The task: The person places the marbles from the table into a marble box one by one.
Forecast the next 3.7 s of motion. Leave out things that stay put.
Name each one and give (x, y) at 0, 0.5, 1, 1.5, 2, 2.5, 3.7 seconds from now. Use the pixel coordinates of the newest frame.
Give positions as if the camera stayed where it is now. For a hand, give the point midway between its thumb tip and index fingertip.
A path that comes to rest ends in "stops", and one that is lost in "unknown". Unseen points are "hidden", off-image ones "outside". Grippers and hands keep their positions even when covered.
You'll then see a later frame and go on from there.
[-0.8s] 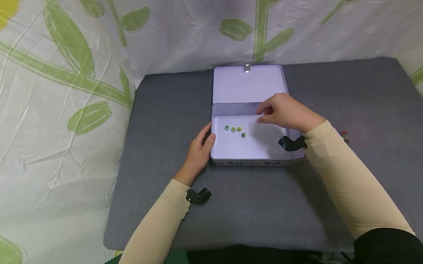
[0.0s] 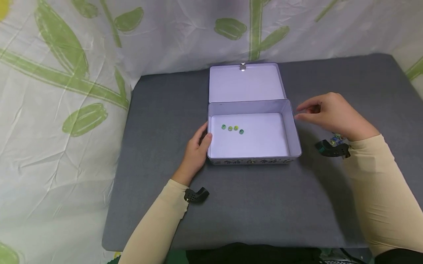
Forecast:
yellow-green glass marble: (332, 142) (332, 142) (332, 142) (331, 144) (329, 141) (318, 131) (268, 104)
right hand: (292, 116) (311, 123) (322, 134) (325, 144) (322, 142) (311, 132) (263, 108)

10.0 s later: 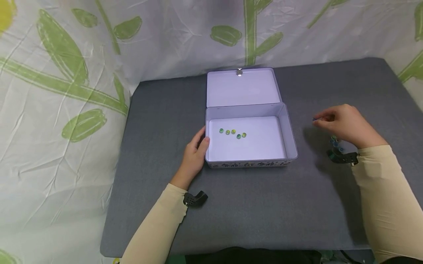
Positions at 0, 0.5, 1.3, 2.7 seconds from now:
blue glass marble: (314, 120) (292, 109) (254, 109) (237, 130)
right hand: (308, 121) (288, 112) (252, 112) (235, 131)

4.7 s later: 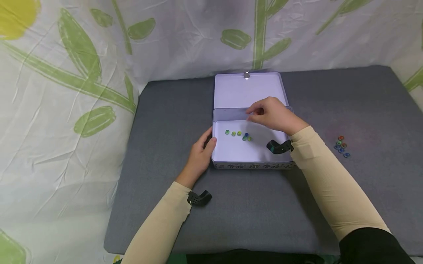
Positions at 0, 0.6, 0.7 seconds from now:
right hand: (243, 117) (269, 110) (274, 110)

